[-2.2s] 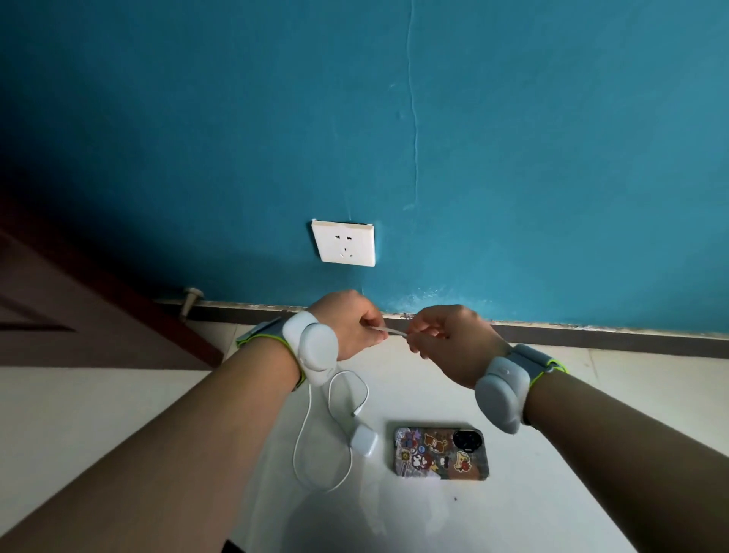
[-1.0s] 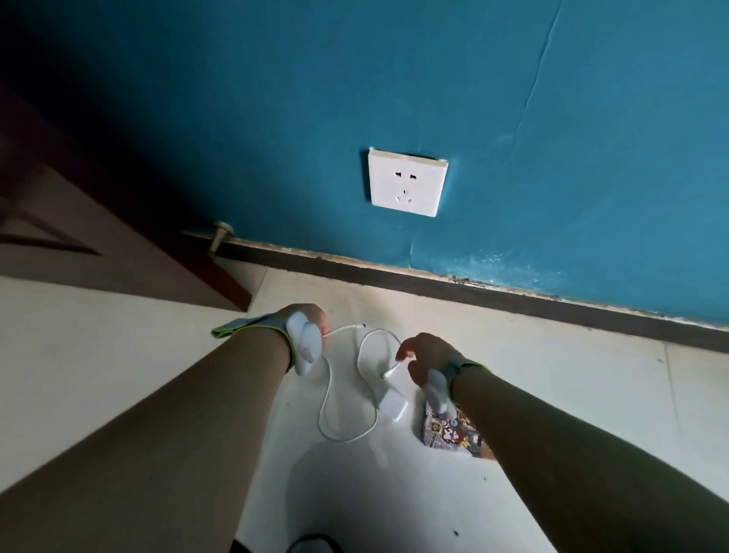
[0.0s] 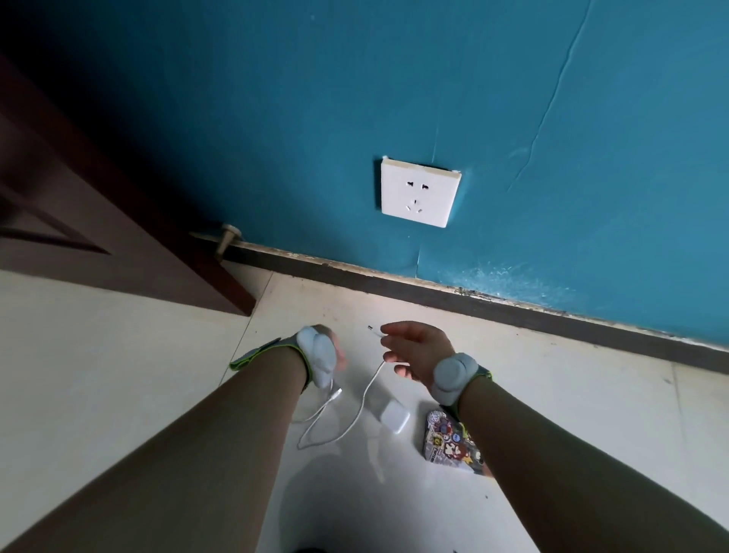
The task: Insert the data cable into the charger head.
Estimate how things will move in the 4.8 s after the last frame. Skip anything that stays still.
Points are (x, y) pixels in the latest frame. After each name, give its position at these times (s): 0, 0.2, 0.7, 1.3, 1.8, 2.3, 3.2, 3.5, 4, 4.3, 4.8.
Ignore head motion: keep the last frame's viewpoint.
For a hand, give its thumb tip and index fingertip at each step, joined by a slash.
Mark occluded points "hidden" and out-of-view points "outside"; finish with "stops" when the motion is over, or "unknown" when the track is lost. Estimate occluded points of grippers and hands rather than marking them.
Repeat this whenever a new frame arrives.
white data cable: (333, 440) (326, 423) (325, 421) (318, 416) (315, 422) (329, 414) (435, 394) (470, 385) (484, 390) (479, 393) (470, 395)
white charger head: (394, 416) (394, 416) (394, 416) (394, 416) (386, 411) (386, 367) (575, 280) (629, 275) (646, 261) (638, 260) (625, 258)
left hand: (346, 351)/(346, 350) (371, 322)/(371, 329) (353, 324)/(360, 330) (345, 352)/(338, 347) (343, 350)/(343, 359) (349, 352)/(350, 367) (507, 290)/(524, 302) (558, 265)/(588, 286) (587, 264)/(591, 292) (578, 265)/(585, 297) (570, 266)/(578, 294)
right hand: (383, 343)/(380, 332) (371, 333)/(376, 325) (356, 340)/(359, 333) (406, 429)/(400, 395) (385, 434)/(388, 397) (378, 377)/(391, 364) (540, 282)/(535, 272) (597, 263)/(573, 267) (623, 251)/(589, 259) (615, 253)/(575, 261) (609, 250)/(562, 243)

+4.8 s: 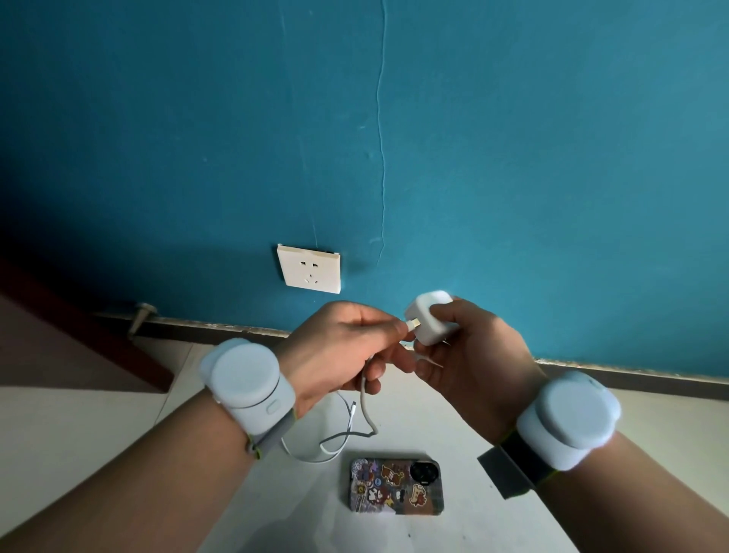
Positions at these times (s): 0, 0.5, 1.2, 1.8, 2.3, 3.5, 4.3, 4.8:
white data cable: (342, 434) (341, 433) (339, 437) (339, 444) (338, 445) (352, 438) (356, 450) (356, 453)
white charger head: (432, 317) (430, 316) (421, 320) (414, 335) (410, 339) (396, 322) (404, 322) (408, 334)
left hand: (403, 325)/(411, 344) (400, 327)/(409, 345) (393, 324)/(395, 347) (387, 336)/(390, 356) (384, 340)/(386, 360) (385, 312)/(406, 324) (389, 312)/(411, 292) (390, 334)/(408, 316)
right hand: (427, 311)/(408, 305) (425, 313)/(414, 301) (411, 320)/(415, 302) (403, 335)/(408, 316) (398, 341)/(406, 322) (395, 329)/(397, 304) (412, 327)/(406, 301) (418, 339)/(411, 318)

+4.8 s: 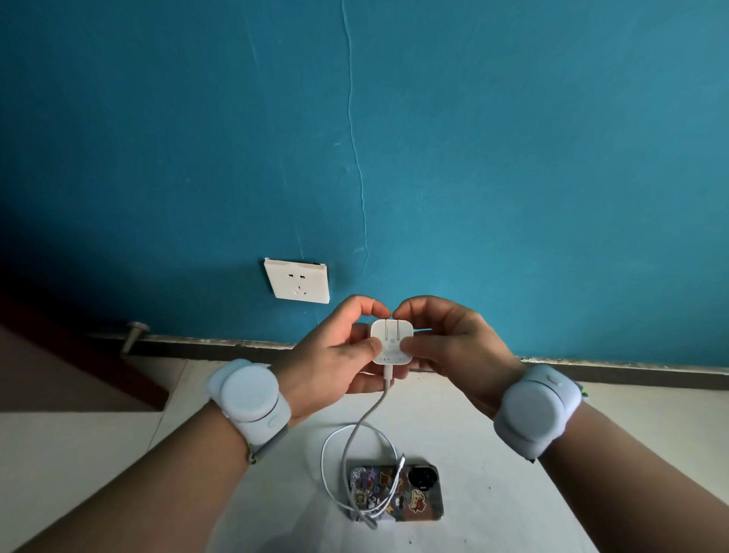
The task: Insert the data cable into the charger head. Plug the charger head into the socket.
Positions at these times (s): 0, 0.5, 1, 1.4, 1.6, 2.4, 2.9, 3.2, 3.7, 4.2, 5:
white data cable: (345, 461) (346, 461) (337, 458) (356, 454) (364, 448) (343, 470) (324, 528) (338, 538) (349, 536) (348, 540) (363, 535)
white charger head: (392, 341) (390, 343) (387, 337) (383, 333) (384, 329) (349, 350) (312, 424) (295, 454) (305, 454) (295, 454) (289, 456)
left hand: (376, 341)/(392, 323) (374, 337)/(392, 340) (379, 336)/(387, 305) (388, 356)/(384, 316) (384, 358)/(378, 312) (364, 373)/(349, 334) (316, 425)/(309, 408) (292, 467)/(296, 457) (305, 464)/(303, 459) (293, 465)/(297, 468) (385, 459)/(378, 466)
right hand: (403, 345)/(395, 324) (400, 343)/(393, 334) (399, 347)/(403, 322) (380, 342)/(394, 315) (384, 344)/(395, 309) (387, 381)/(390, 375) (404, 437)/(411, 434) (395, 464)/(407, 435) (398, 464)/(396, 451) (390, 471)/(388, 460) (370, 439)/(372, 438)

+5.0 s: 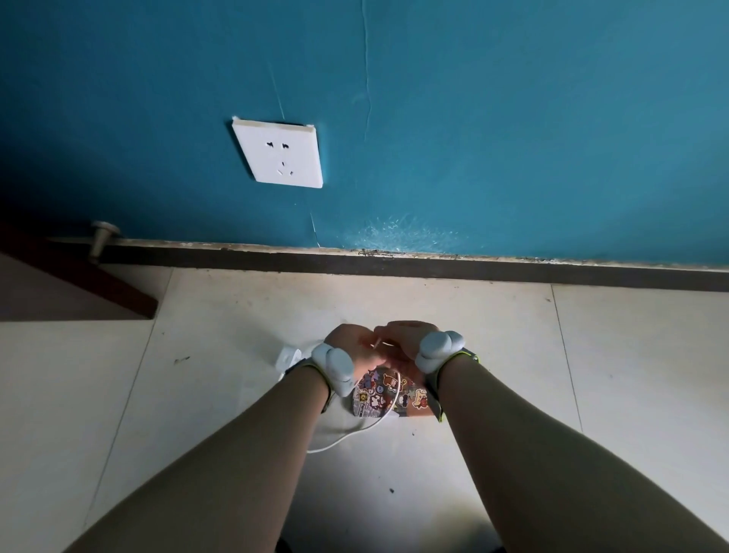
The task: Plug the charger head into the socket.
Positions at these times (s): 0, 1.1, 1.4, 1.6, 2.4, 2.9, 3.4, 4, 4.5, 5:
white data cable: (367, 429) (359, 429) (371, 424) (374, 424) (376, 419) (375, 420) (379, 419) (370, 401) stops
phone with sticker-covered case: (398, 393) (398, 393) (398, 393) (399, 386) (404, 353) (411, 338) (437, 325) (430, 317) (433, 312) (431, 310)
left hand: (389, 359)/(383, 366) (388, 353)/(391, 356) (396, 362)/(410, 369) (383, 357)/(385, 364) (369, 350)/(379, 356) (371, 345)/(382, 348) (389, 337)/(397, 348) (403, 323)/(413, 337) (412, 314)/(422, 325) (405, 313)/(421, 324)
right hand: (373, 341)/(376, 341) (422, 372)/(427, 362) (417, 378)/(443, 367) unknown

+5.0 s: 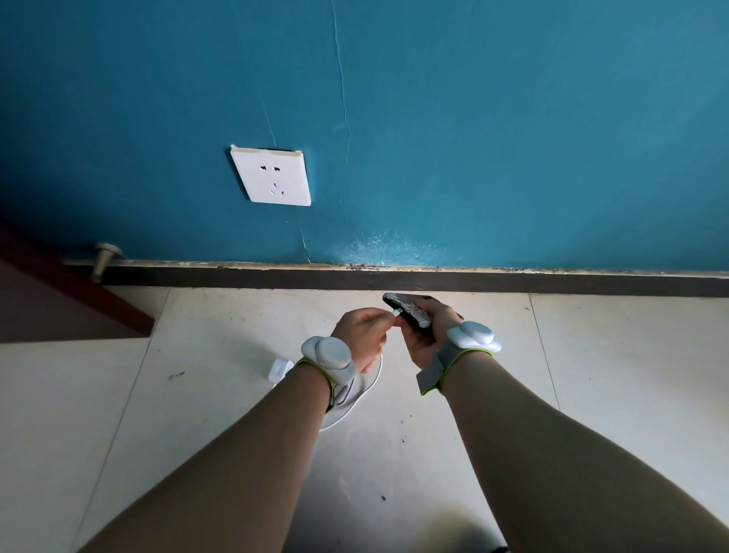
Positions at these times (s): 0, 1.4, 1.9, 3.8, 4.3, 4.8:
phone with sticker-covered case: (411, 311) (421, 308) (416, 308) (411, 356) (412, 353) (410, 350)
left hand: (389, 317)/(403, 326) (379, 330)/(390, 343) (374, 336)/(385, 347) (315, 388)/(317, 397) (330, 395)/(332, 388) (350, 384)/(347, 392)
right hand: (411, 303)/(403, 307) (401, 309)/(396, 310) (394, 312)/(389, 313) (412, 380)/(426, 371) (428, 372)/(441, 364) (420, 363)/(430, 363)

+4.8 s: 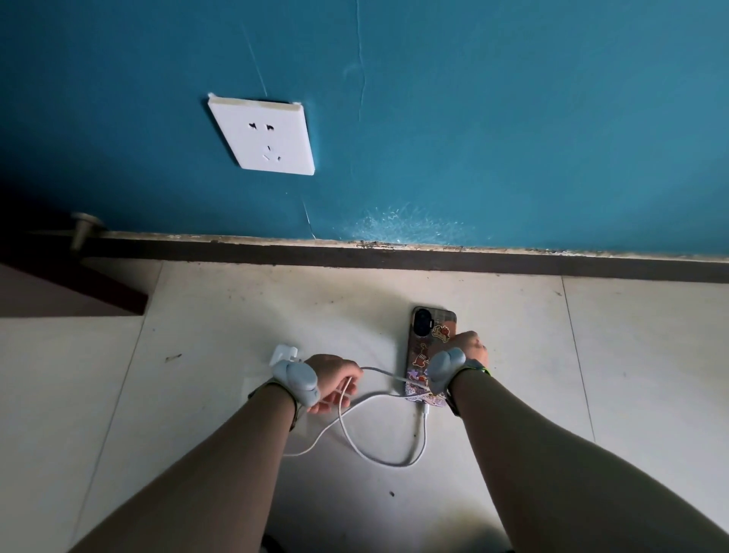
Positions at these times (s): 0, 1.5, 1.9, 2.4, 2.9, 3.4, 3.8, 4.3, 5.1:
white data cable: (364, 400) (371, 364) (342, 438) (387, 402) (390, 430) (389, 424) (384, 406) (357, 377) (328, 370)
white charger head: (282, 357) hidden hidden (281, 356) (333, 332) (329, 268) (320, 264) (285, 212) (271, 159)
phone with sticker-covered case: (431, 355) (416, 435) (416, 435) (416, 435) (416, 435) (416, 435) (416, 435) (416, 435) hidden
left hand: (359, 379)/(355, 387) (302, 316)/(315, 320) (323, 395)/(339, 410) (277, 341)/(292, 375) (331, 331)/(335, 349) (316, 294)/(325, 283) (314, 285)/(314, 260) (259, 207)/(264, 201) (234, 145)/(255, 150)
right hand: (437, 354)/(447, 353) (363, 356)/(358, 369) (331, 322)/(337, 346) (309, 334)/(315, 338) (317, 401)/(299, 402) (344, 276)/(338, 294) (311, 269)/(316, 250) (274, 228)/(303, 198) (252, 162)/(271, 169)

